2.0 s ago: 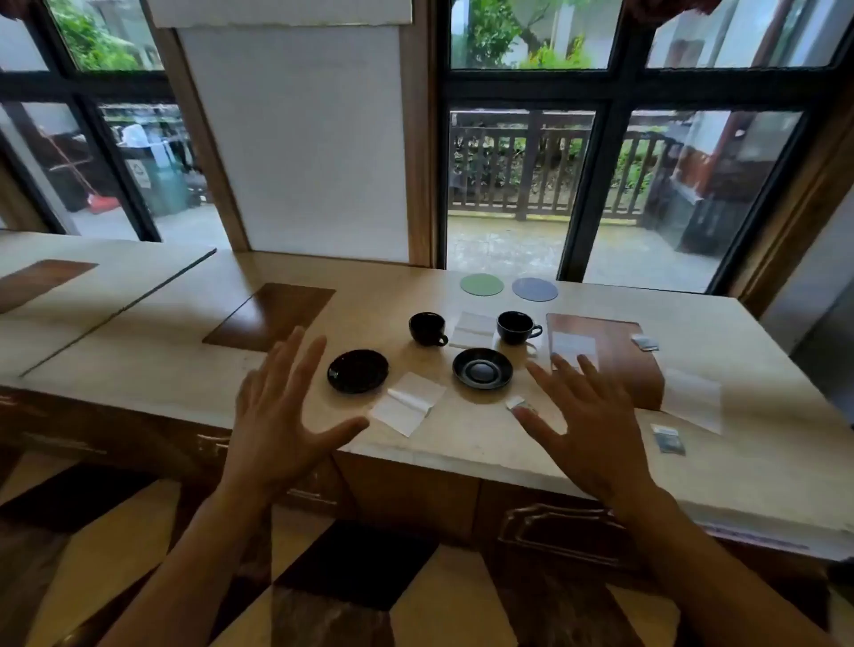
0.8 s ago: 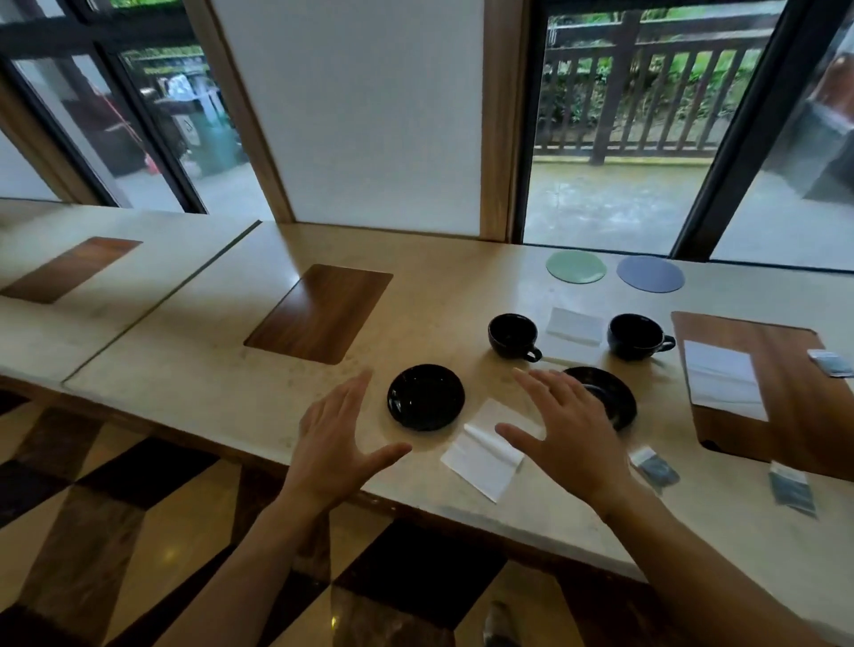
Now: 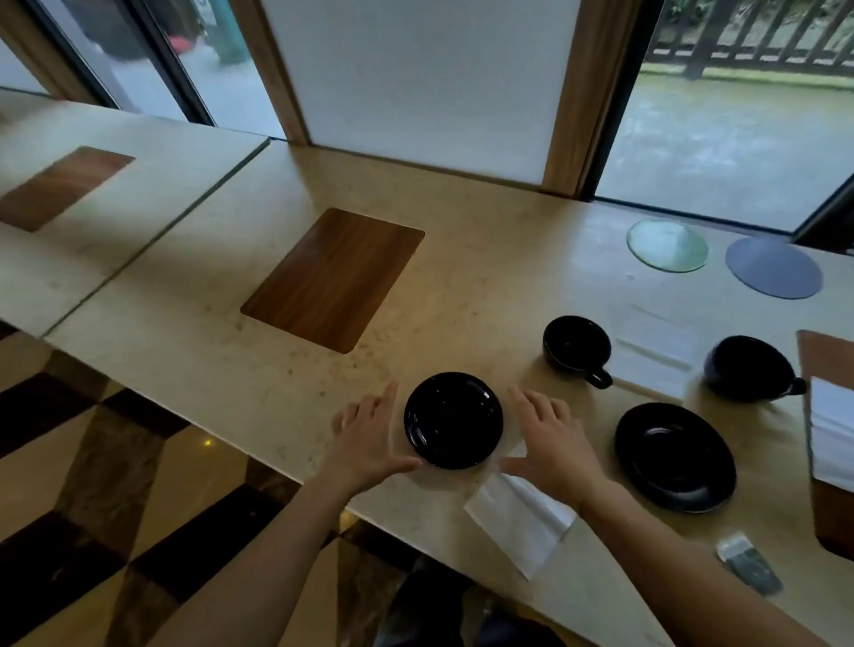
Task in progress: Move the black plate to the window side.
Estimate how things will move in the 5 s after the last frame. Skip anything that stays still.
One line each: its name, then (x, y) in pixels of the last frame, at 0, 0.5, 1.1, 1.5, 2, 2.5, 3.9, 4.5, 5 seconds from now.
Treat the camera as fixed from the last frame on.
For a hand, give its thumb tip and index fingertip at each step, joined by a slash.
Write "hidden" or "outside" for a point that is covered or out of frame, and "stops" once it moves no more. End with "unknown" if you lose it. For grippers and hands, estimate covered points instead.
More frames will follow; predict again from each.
small glossy black saucer: (454, 420) (452, 417) (456, 357) (496, 256) (516, 214) (522, 203) stops
left hand: (424, 459)/(393, 378) (424, 453)/(414, 379) (434, 374)/(431, 313) (466, 278)/(474, 221) (488, 238)/(499, 192) (494, 226)/(506, 186) (506, 218)/(499, 172) (557, 262)/(542, 202) (662, 366)/(641, 289)
right hand: (489, 457)/(514, 379) (472, 460)/(493, 385) (465, 386)/(504, 322) (505, 292)/(540, 234) (524, 245)/(550, 198) (530, 231)/(555, 187) (540, 216)/(570, 180) (597, 271)/(639, 230) (698, 366)/(744, 319)

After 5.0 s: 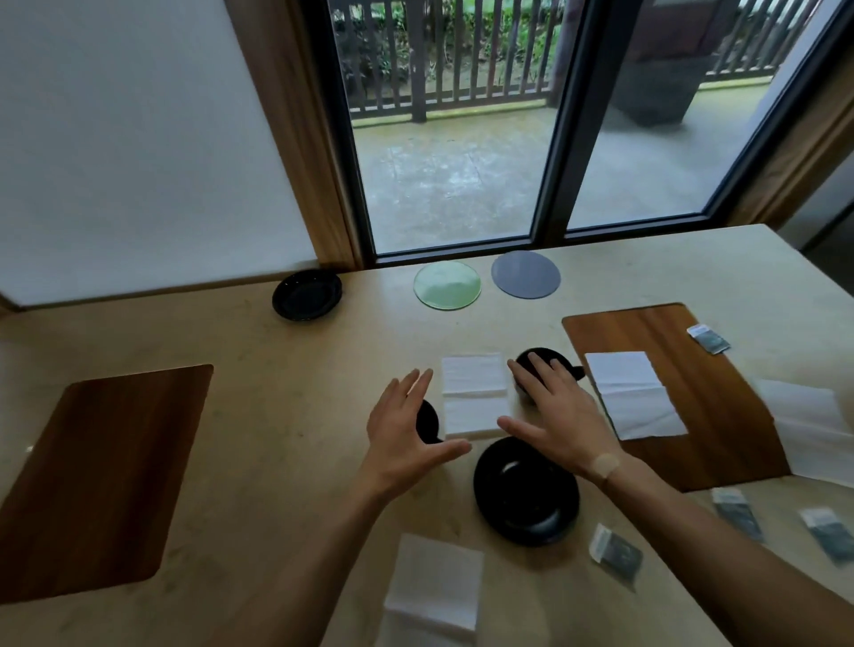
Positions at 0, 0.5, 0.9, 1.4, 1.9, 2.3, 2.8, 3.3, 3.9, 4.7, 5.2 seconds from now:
larger satin black saucer: (526, 490) (526, 490) (526, 490) (527, 490) (526, 487) (530, 465) (478, 413) (397, 364) (377, 311) (380, 284) (378, 283)
left hand: (470, 442)/(427, 367) (521, 494)/(465, 421) (515, 542)/(465, 464) (511, 539)/(476, 460) (511, 524)/(478, 451) (515, 514)/(475, 435) (458, 463)/(416, 390) (368, 407)/(340, 339) (353, 342)/(336, 291) (362, 307)/(353, 262) (360, 306)/(351, 260)
right hand: (500, 417)/(514, 357) (568, 468)/(568, 406) (576, 533)/(564, 444) (565, 540)/(560, 451) (558, 533)/(559, 445) (562, 508)/(567, 415) (511, 458)/(514, 363) (418, 401)/(432, 318) (395, 343)/(410, 283) (396, 310)/(408, 262) (394, 309)/(405, 263)

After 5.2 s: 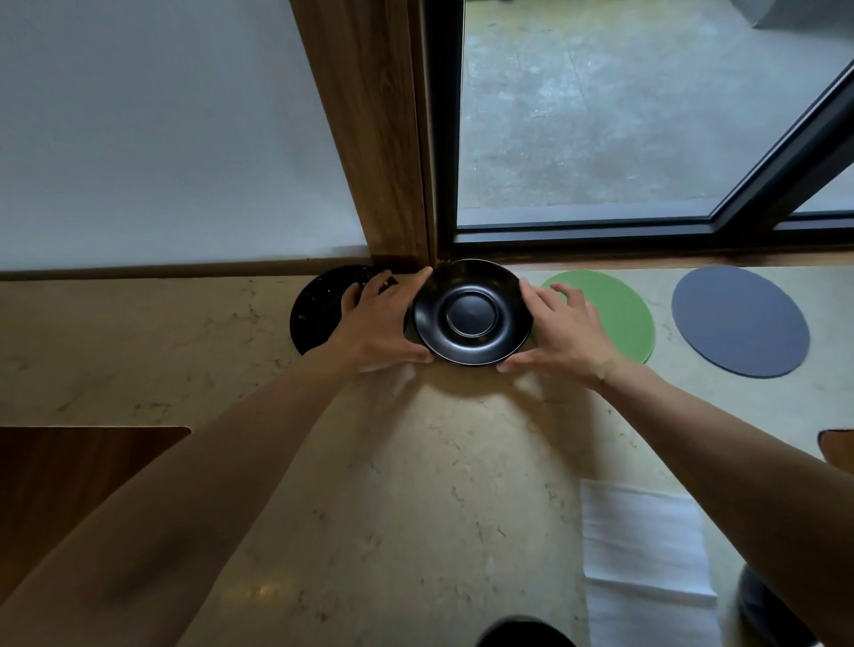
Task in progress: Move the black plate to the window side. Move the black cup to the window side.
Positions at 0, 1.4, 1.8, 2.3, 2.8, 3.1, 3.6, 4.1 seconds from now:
small black cup: (524, 635) (524, 635) (524, 635) outside outside outside outside (352, 511)
left hand: (436, 353)/(427, 264) (448, 507)/(405, 377) outside/(452, 567) outside/(501, 613) outside/(479, 607) outside/(480, 643) outside/(407, 625) (321, 612)/(294, 468)
right hand: (496, 366)/(521, 275) (537, 501)/(584, 386) outside/(621, 583) outside outside outside outside (433, 535)/(424, 509)

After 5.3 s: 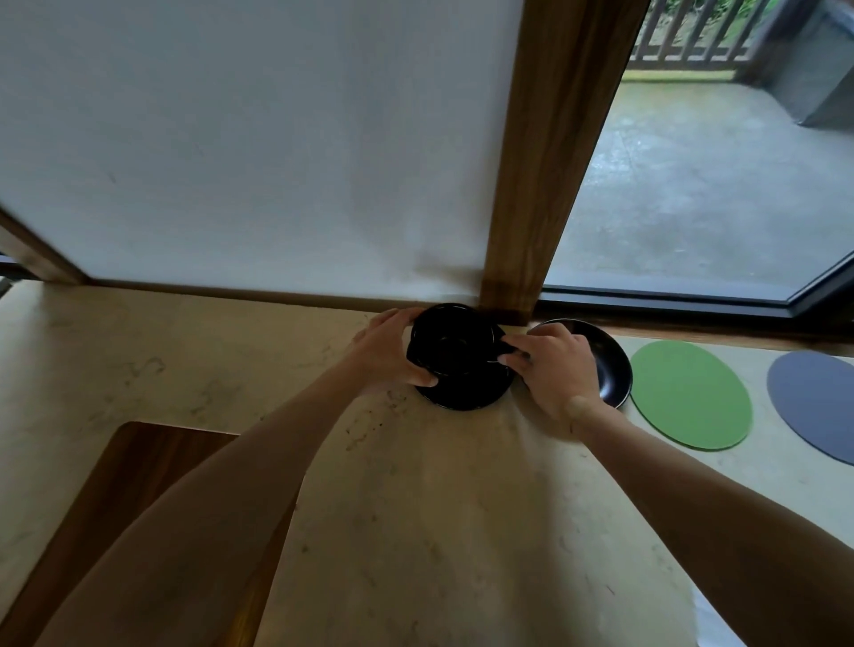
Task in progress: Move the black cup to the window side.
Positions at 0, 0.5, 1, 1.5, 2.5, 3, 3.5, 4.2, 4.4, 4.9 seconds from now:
left hand: (435, 382)/(426, 309) (439, 382)/(428, 313) (440, 382)/(430, 312) (444, 384)/(422, 302) outside/(429, 487) outside outside outside outside outside
right hand: (507, 346)/(503, 331) (508, 348)/(505, 334) (509, 348)/(505, 333) (510, 357)/(513, 325) outside/(692, 549) outside outside outside outside outside

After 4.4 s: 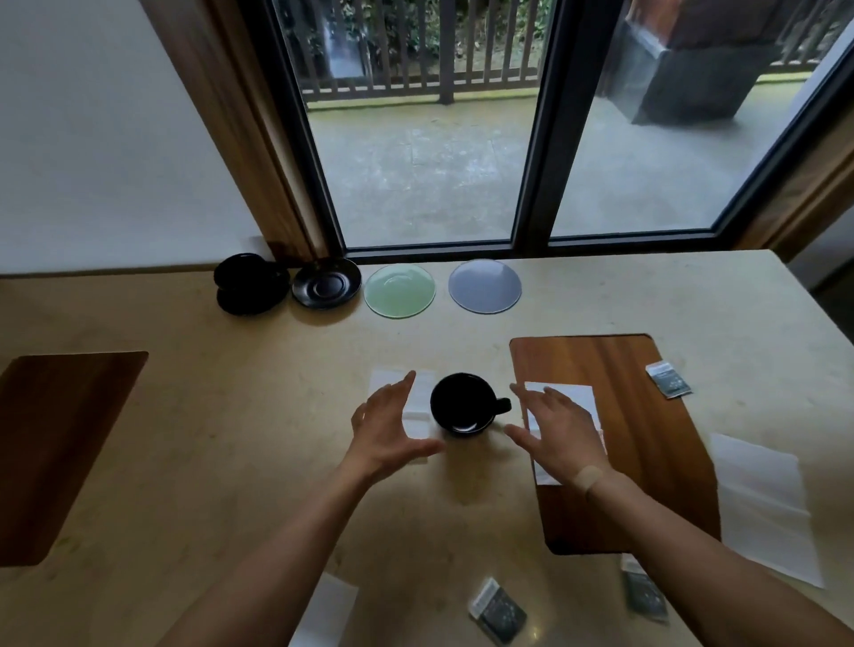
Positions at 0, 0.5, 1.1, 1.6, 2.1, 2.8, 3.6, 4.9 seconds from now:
larger black cup: (463, 404) (464, 405) (465, 419) (411, 434) (260, 419) (246, 324) (305, 262) (322, 268)
left hand: (445, 441)/(412, 370) (460, 440)/(435, 377) (472, 454)/(454, 396) (406, 485)/(392, 407) (245, 469)/(244, 391) (233, 357)/(240, 296) (295, 286)/(298, 245) (313, 289)/(317, 257)
right hand: (505, 423)/(514, 382) (504, 422)/(504, 394) (505, 414)/(503, 408) (453, 427)/(452, 420) (312, 416)/(314, 410) (294, 323)/(298, 317) (341, 267)/(345, 260) (355, 270)/(357, 264)

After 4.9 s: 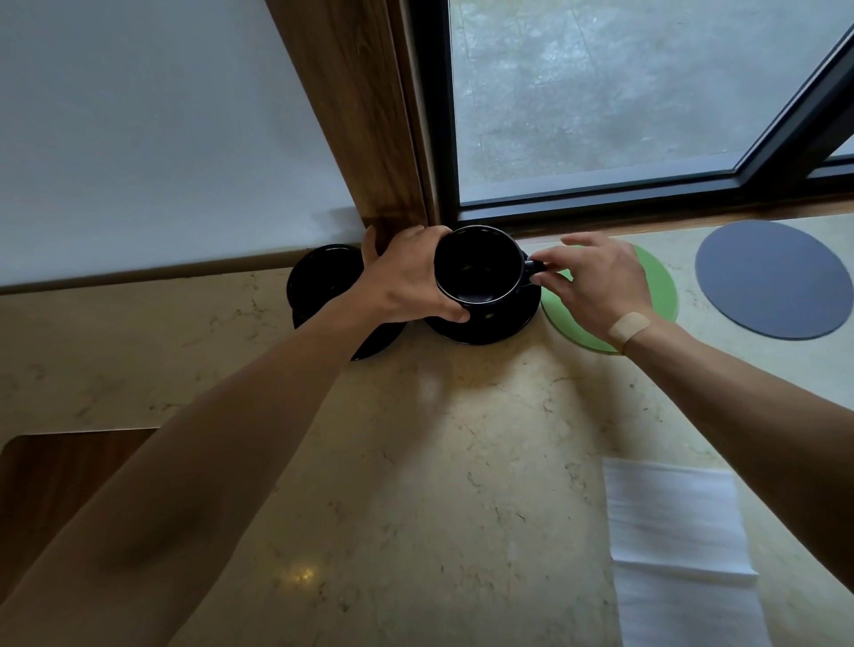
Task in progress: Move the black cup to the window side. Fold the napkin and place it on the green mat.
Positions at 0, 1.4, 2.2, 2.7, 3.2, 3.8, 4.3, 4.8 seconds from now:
left hand: (477, 316)/(460, 244) (508, 511)/(468, 397) outside outside outside outside outside outside
right hand: (537, 268)/(534, 253) (618, 461)/(631, 405) outside outside outside outside outside outside

